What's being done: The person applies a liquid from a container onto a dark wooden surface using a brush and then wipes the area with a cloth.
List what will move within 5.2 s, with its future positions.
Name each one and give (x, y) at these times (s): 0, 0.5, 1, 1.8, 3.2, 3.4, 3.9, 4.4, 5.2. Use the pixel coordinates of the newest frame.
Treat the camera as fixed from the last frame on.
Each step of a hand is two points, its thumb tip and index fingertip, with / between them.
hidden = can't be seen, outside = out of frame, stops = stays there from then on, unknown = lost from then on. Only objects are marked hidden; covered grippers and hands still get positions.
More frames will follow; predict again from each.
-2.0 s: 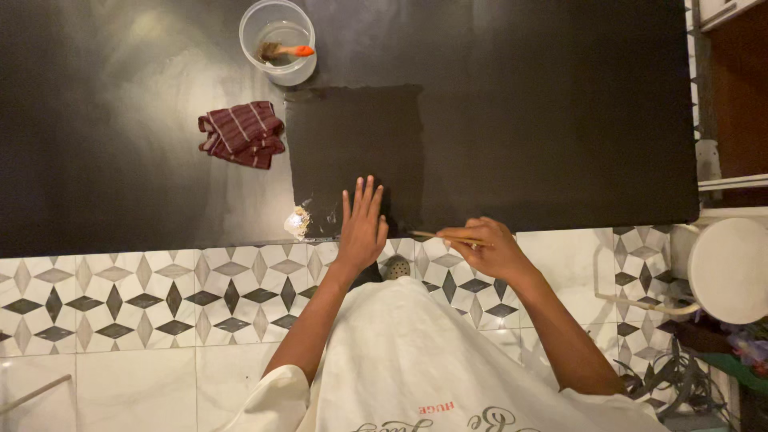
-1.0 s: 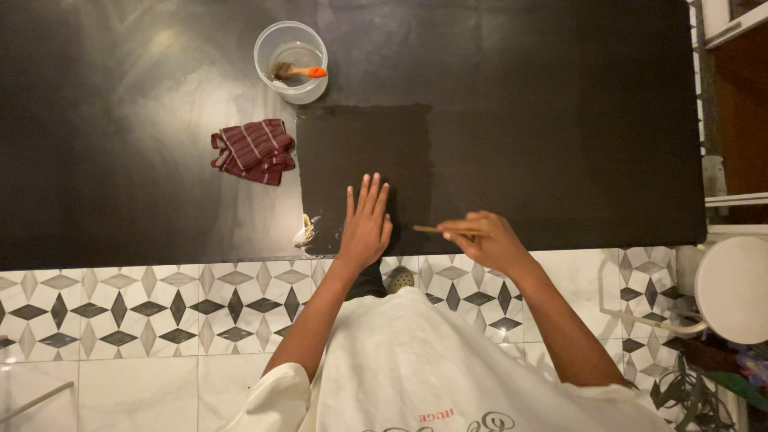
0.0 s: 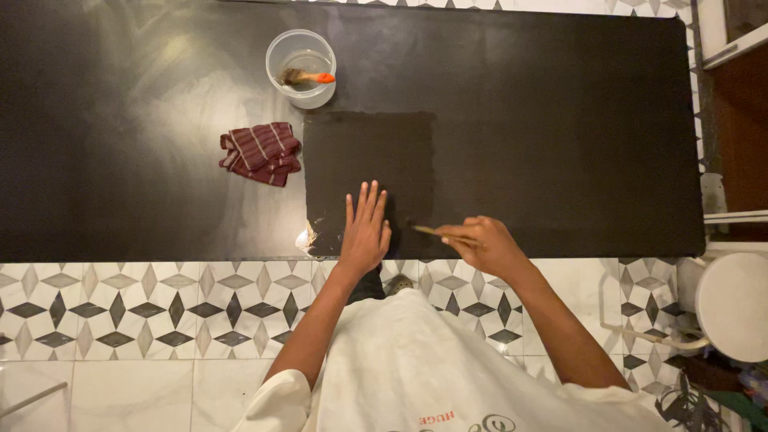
long wooden-handled brush with black bristles: (451, 235) (461, 142) (455, 223) (457, 126) (456, 238) (456, 242) (352, 258) (401, 277) (379, 283)
left hand: (385, 223)/(381, 190) (387, 223)/(383, 192) (387, 223)/(384, 192) (395, 223)/(390, 191) (384, 241)/(379, 211) (361, 237)/(355, 206) (289, 217)/(281, 188) stops
right hand: (446, 241)/(438, 230) (454, 147)/(452, 137) (447, 230)/(439, 217) (452, 131)/(449, 122) (452, 243)/(446, 232) (456, 249)/(455, 236) (353, 265)/(356, 253) (396, 270)/(399, 256) (373, 277)/(377, 263)

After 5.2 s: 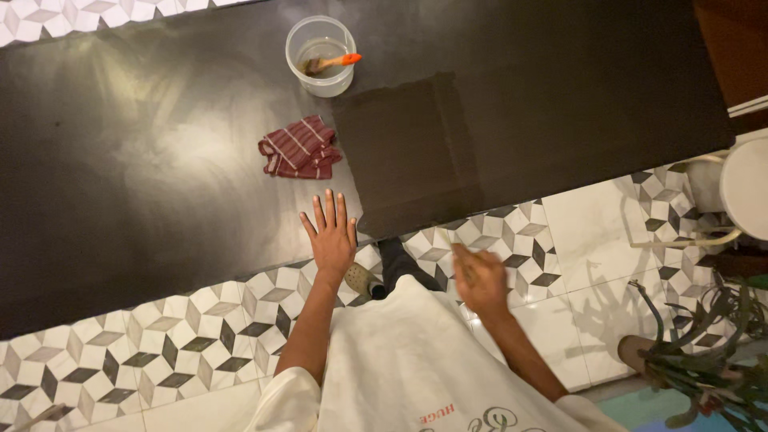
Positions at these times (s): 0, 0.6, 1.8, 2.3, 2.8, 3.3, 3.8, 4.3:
long wooden-handled brush with black bristles: (463, 264) (494, 248) (394, 174) (366, 127) (410, 228) (386, 123) (453, 89) (392, 106)
left hand: (353, 219)/(338, 194) (355, 220)/(340, 196) (352, 219)/(340, 193) (352, 223)/(340, 196) (351, 210)/(339, 185) (342, 143)/(325, 115) (337, 139)/(319, 113) (337, 138)/(320, 110)
right hand: (455, 259)/(456, 245) (488, 249)/(488, 235) (391, 179)/(388, 170) (362, 131)/(356, 122) (414, 235)/(404, 224) (384, 127)/(383, 117) (452, 87)/(455, 81) (386, 105)/(386, 94)

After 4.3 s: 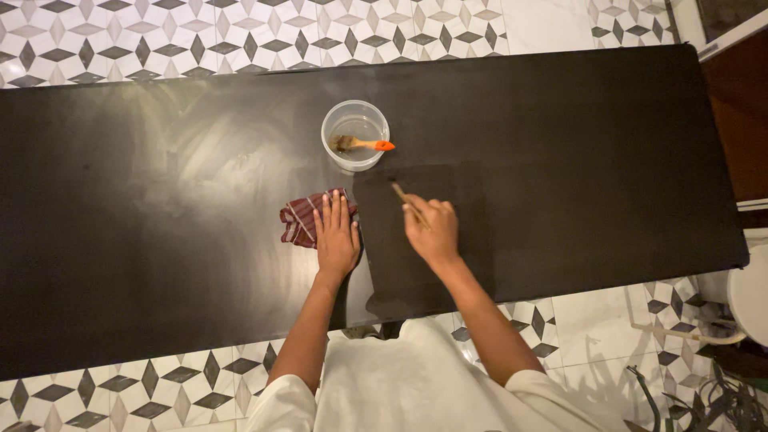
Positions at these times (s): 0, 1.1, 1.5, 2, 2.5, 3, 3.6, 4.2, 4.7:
long wooden-handled brush with black bristles: (413, 209) (382, 188) (475, 170) (476, 229) (502, 217) (490, 251) (483, 202) (427, 201) (388, 231)
left hand: (354, 224)/(342, 197) (355, 226)/(337, 199) (354, 222)/(334, 195) (355, 221)/(335, 194) (353, 224)/(328, 199) (342, 223)/(319, 203) (339, 229)/(316, 209) (334, 228)/(313, 211) (331, 233)/(321, 218)
right hand: (407, 207)/(408, 197) (380, 186)/(383, 177) (471, 168)/(474, 162) (471, 234)/(468, 223) (504, 223)/(499, 212) (494, 260)/(483, 248) (486, 205)/(483, 195) (423, 199)/(423, 191) (389, 239)/(384, 228)

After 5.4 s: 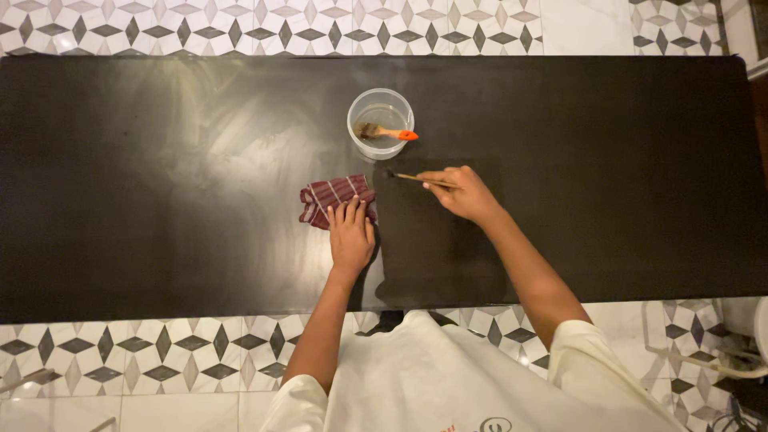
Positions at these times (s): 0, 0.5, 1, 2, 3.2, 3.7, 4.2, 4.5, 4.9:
long wooden-handled brush with black bristles: (427, 180) (434, 284) (439, 190) (464, 251) (543, 228) (480, 235) (481, 282) (520, 239) (465, 219)
left hand: (369, 220)/(363, 200) (365, 226)/(356, 199) (368, 259)/(362, 234) (375, 255)/(365, 228) (384, 240)/(376, 208) (377, 233)/(369, 203) (376, 234)/(368, 205) (372, 237)/(363, 206) (369, 234)/(361, 207)
right hand: (427, 189)/(419, 178) (436, 289)/(425, 279) (441, 199)/(434, 188) (469, 259)/(459, 250) (538, 233)/(538, 222) (476, 235)/(473, 225) (480, 286)/(473, 277) (512, 246)/(510, 235) (465, 223)/(461, 216)

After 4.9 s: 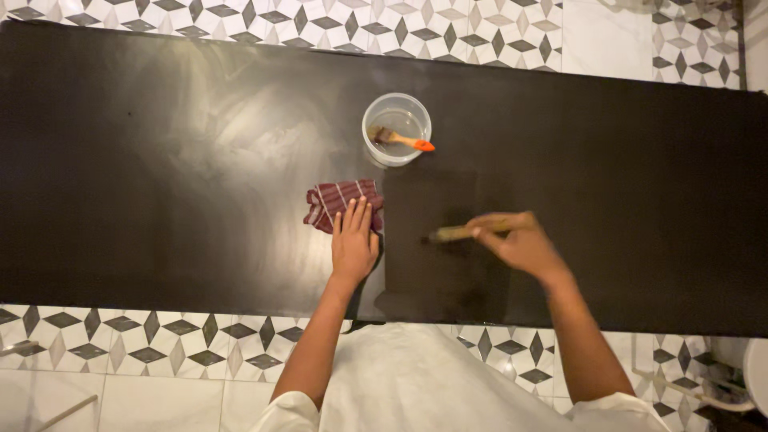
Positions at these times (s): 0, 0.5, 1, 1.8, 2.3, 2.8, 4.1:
long wooden-handled brush with black bristles: (475, 229) (446, 108) (432, 128) stops
short brush with orange-tipped handle: (404, 140) (404, 140) (404, 140) (418, 127) (412, 133) (407, 132) (404, 125)
left hand: (372, 234)/(368, 205) (376, 208)/(366, 177) (375, 212)/(367, 183) (380, 223)/(365, 191) stops
right hand: (475, 233)/(471, 225) (448, 109)/(448, 108) (438, 133)/(439, 136) (422, 121)/(430, 119) (421, 121)/(421, 117) (415, 118)/(414, 115) (420, 115)/(416, 112)

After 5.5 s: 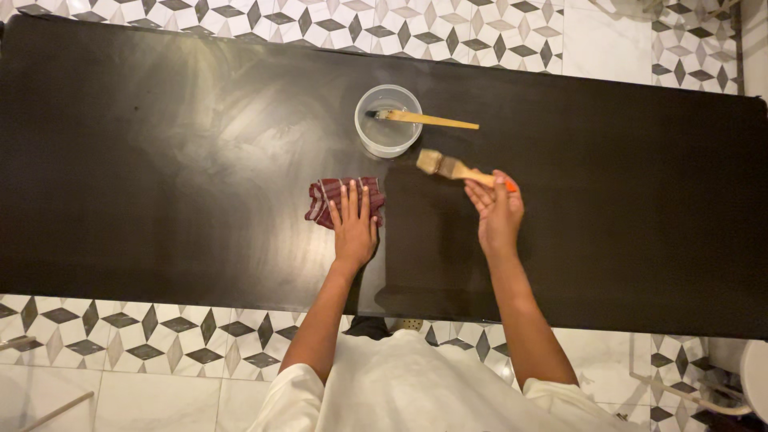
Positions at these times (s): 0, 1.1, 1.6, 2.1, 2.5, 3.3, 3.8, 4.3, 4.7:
short brush with orange-tipped handle: (467, 173) (412, 203) (417, 274) (428, 279) (422, 200) (411, 241) (415, 307) (420, 197) (409, 168)
left hand: (375, 218)/(363, 186) (379, 220)/(371, 190) (374, 231)/(369, 205) (369, 232)/(363, 205) (369, 236)/(363, 210) (369, 234)/(365, 207) (367, 233)/(362, 206) stops
right hand: (502, 178)/(494, 174) (420, 215)/(413, 202) (426, 287)/(418, 273) (441, 272)/(436, 267) (433, 192)/(429, 187) (425, 264)/(411, 251) (427, 317)/(419, 305) (434, 191)/(430, 185) (420, 180)/(410, 167)

